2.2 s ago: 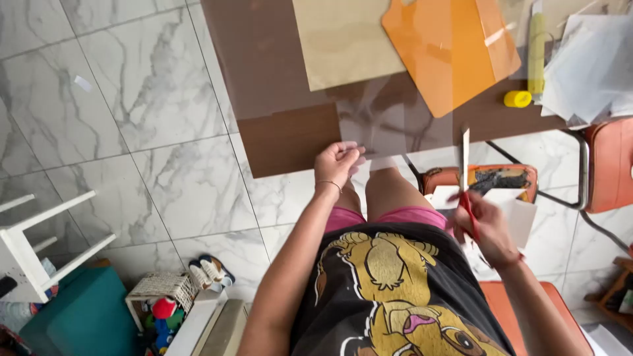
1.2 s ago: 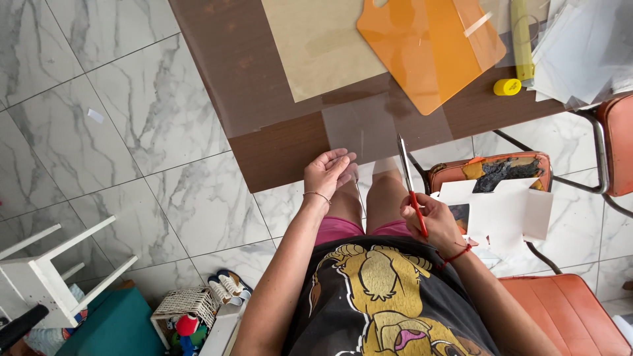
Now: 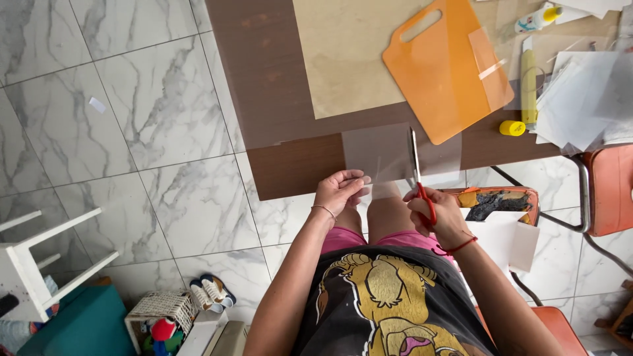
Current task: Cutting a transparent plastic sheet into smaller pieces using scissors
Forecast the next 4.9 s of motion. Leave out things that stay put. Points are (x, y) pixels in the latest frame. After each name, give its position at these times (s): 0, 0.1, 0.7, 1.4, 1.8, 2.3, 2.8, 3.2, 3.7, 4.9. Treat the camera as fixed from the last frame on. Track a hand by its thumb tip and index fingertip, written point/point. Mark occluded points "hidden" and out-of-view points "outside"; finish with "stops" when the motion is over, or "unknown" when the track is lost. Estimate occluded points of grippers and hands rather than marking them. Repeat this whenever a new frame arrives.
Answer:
red-handled scissors: (418, 181) (417, 179) (420, 176) (436, 120) (440, 116) (414, 119) (396, 121) (427, 121) (548, 128) (369, 117)
small clear plastic square: (378, 156) (377, 157) (378, 158) (379, 167) (383, 165) (384, 163) (386, 163) (376, 163) (484, 127) (326, 140)
left hand: (362, 181)/(361, 173) (360, 181)/(360, 173) (358, 183)/(358, 174) (362, 187)/(360, 179) (364, 184)/(363, 176) (367, 183)/(367, 176) (368, 183)/(368, 177) (360, 184)/(360, 176) (443, 149)/(435, 142) (226, 138)/(227, 135)
right hand: (409, 206)/(405, 200) (405, 201)/(404, 197) (412, 200)/(414, 197) (457, 135)/(458, 138) (464, 132)/(469, 131) (444, 125)/(441, 133) (428, 126)/(421, 136) (452, 137)/(448, 136) (516, 142)/(532, 136) (343, 141)/(370, 153)

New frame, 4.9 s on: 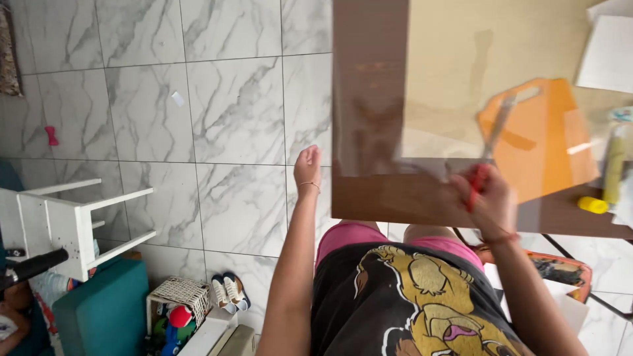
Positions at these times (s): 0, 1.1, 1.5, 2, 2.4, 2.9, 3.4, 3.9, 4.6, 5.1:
red-handled scissors: (485, 161) (376, 124) (375, 123) (392, 120) (398, 219) (382, 196) (382, 197) (380, 174) (376, 155) (376, 151)
small clear plastic square: (435, 173) (350, 152) (349, 152) (352, 151) (350, 149) (353, 147) (353, 145) (353, 148) (352, 147) (349, 144)
large clear plastic sheet: (440, 87) (440, 87) (440, 87) (440, 87) (429, 114) (432, 114) (432, 113) (436, 110) (444, 95) (448, 83)
left hand: (318, 151)/(317, 148) (329, 165)/(329, 153) (334, 163)/(332, 155) (333, 164)/(334, 153) (329, 163)/(331, 152) stops
right hand: (452, 177)/(479, 192) (358, 144)/(370, 137) (358, 145)/(370, 138) (369, 140)/(392, 141) (402, 224)/(396, 244) (375, 206)/(372, 213) (367, 214)/(371, 213) (365, 190)/(368, 190) (362, 178)/(367, 176) (361, 172)/(368, 170)

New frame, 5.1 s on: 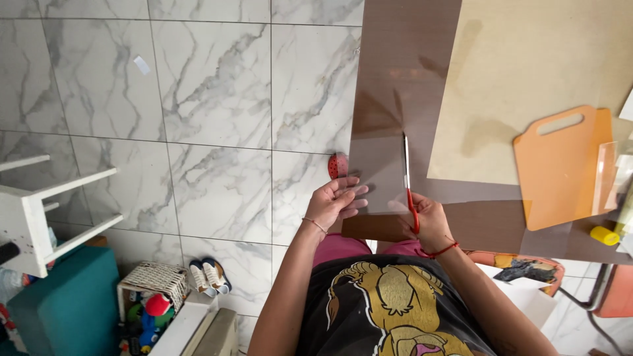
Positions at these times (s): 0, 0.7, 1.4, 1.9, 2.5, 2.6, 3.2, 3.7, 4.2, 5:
red-handled scissors: (408, 187) (438, 134) (420, 136) (413, 137) (394, 135) (402, 124) (497, 151) (494, 154) (493, 154) (502, 156)
small clear plastic square: (377, 174) (377, 182) (375, 182) (371, 183) (379, 188) (380, 182) (444, 172) (440, 172) (440, 172) (444, 176)
large clear plastic sheet: (480, 107) (472, 100) (470, 101) (467, 100) (475, 113) stops
left hand: (352, 193)/(356, 179) (353, 193)/(355, 183) (352, 196)/(356, 184) (350, 197)/(355, 185) (356, 200)/(363, 188) (352, 196)/(355, 185) (395, 194)/(394, 176) (397, 210)/(398, 186) (411, 210)/(399, 186) (408, 216)/(400, 191)
right hand: (390, 209)/(396, 206) (459, 150)/(454, 152) (437, 154)/(433, 154) (429, 155)/(432, 156) (410, 152)/(410, 156) (409, 150)/(420, 149) (472, 171)/(489, 171) (469, 173)/(483, 168) (471, 174)/(484, 168) (479, 176)/(491, 168)

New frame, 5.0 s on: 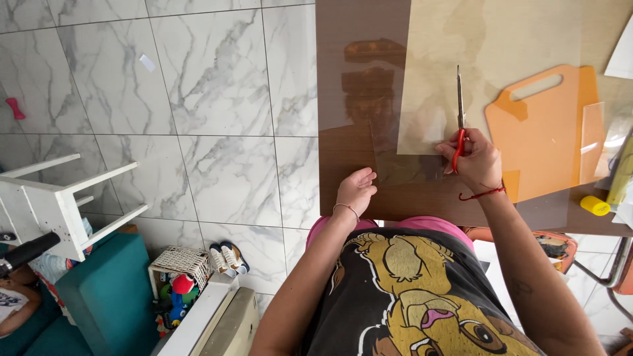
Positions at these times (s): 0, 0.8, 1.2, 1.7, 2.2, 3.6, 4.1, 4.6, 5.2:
red-handled scissors: (462, 126) (462, 124) (463, 124) (461, 126) (473, 239) (453, 202) (453, 204) (456, 183) (454, 163)
large clear plastic sheet: (447, 93) (447, 93) (446, 96) (439, 96) (437, 91) (440, 93) (440, 91) (445, 89) (449, 80)
left hand: (374, 192)/(369, 169) (400, 176)/(379, 164) (378, 164)/(377, 156) (393, 172)/(388, 161) (393, 170)/(393, 163) (394, 170)/(391, 161) (393, 172)/(391, 163) (396, 175)/(395, 164) (396, 176)/(397, 166)
right hand: (439, 148)/(453, 139) (437, 148)/(453, 140) (438, 147)/(455, 139) (439, 147)/(455, 139) (479, 261)/(466, 266) (446, 219)/(440, 214) (438, 225)/(441, 218) (442, 205)/(441, 201) (443, 187)/(441, 178)

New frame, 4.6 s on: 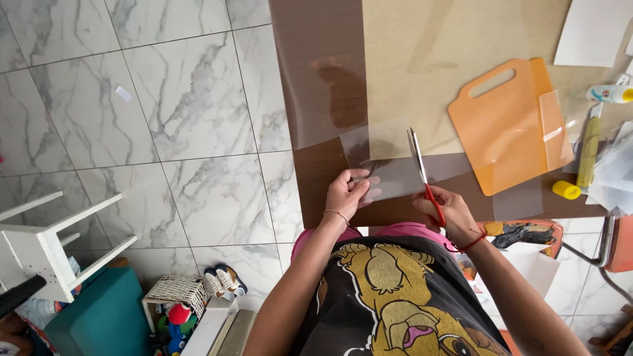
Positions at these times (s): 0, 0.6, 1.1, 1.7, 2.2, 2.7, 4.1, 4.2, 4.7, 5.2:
red-handled scissors: (425, 183) (421, 164) (431, 151) (428, 102) (424, 108) (405, 116) (448, 140) (462, 141) (491, 112) (489, 111)
small clear plastic square: (382, 160) (383, 163) (376, 164) (376, 164) (377, 166) (380, 168) (364, 183) (385, 182) (444, 137) (447, 133)
large clear plastic sheet: (405, 93) (407, 84) (403, 79) (403, 77) stops
left hand: (368, 181)/(366, 171) (368, 182)/(367, 172) (361, 184)/(361, 176) (360, 181)/(361, 177) (361, 183)/(361, 178) (363, 186)/(365, 180) (346, 199)/(348, 193) (362, 195)/(366, 188) (401, 166)/(391, 152) (416, 180)/(408, 158)
right hand: (414, 206)/(414, 202) (413, 188)/(411, 180) (444, 164)/(429, 171) (455, 109)/(445, 116) (448, 121)/(448, 122) (429, 129)/(421, 128) (448, 167)/(458, 158) (445, 174)/(458, 171) (468, 144)/(485, 127) (470, 141)/(488, 127)

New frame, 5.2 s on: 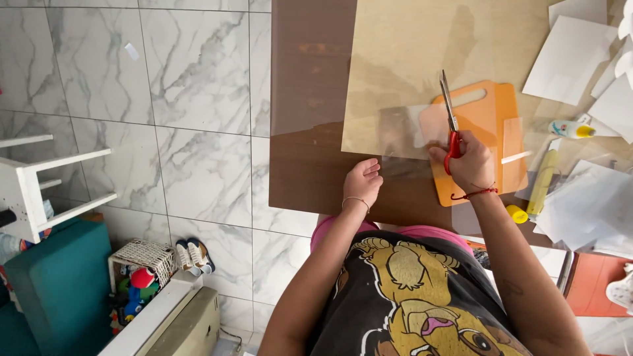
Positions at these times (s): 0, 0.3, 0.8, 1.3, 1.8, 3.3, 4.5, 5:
red-handled scissors: (453, 128) (450, 126) (446, 126) (495, 154) (464, 214) (454, 184) (449, 165) (481, 131)
small clear plastic square: (413, 141) (413, 144) (408, 144) (407, 142) (408, 144) (410, 151) (410, 151) (405, 159)
left hand: (378, 181)/(375, 159) (386, 174)/(381, 162) (397, 163)/(387, 157) (399, 163)/(389, 160) (404, 164)/(393, 160) (404, 170)/(395, 161) (399, 172)/(393, 160) (395, 178)/(392, 165)
right hand: (431, 153)/(451, 143) (434, 153)/(450, 141) (430, 150)/(446, 140) (461, 173)/(478, 172) (460, 229)/(453, 239) (439, 203)/(438, 197) (434, 184)/(435, 175) (491, 143)/(485, 159)

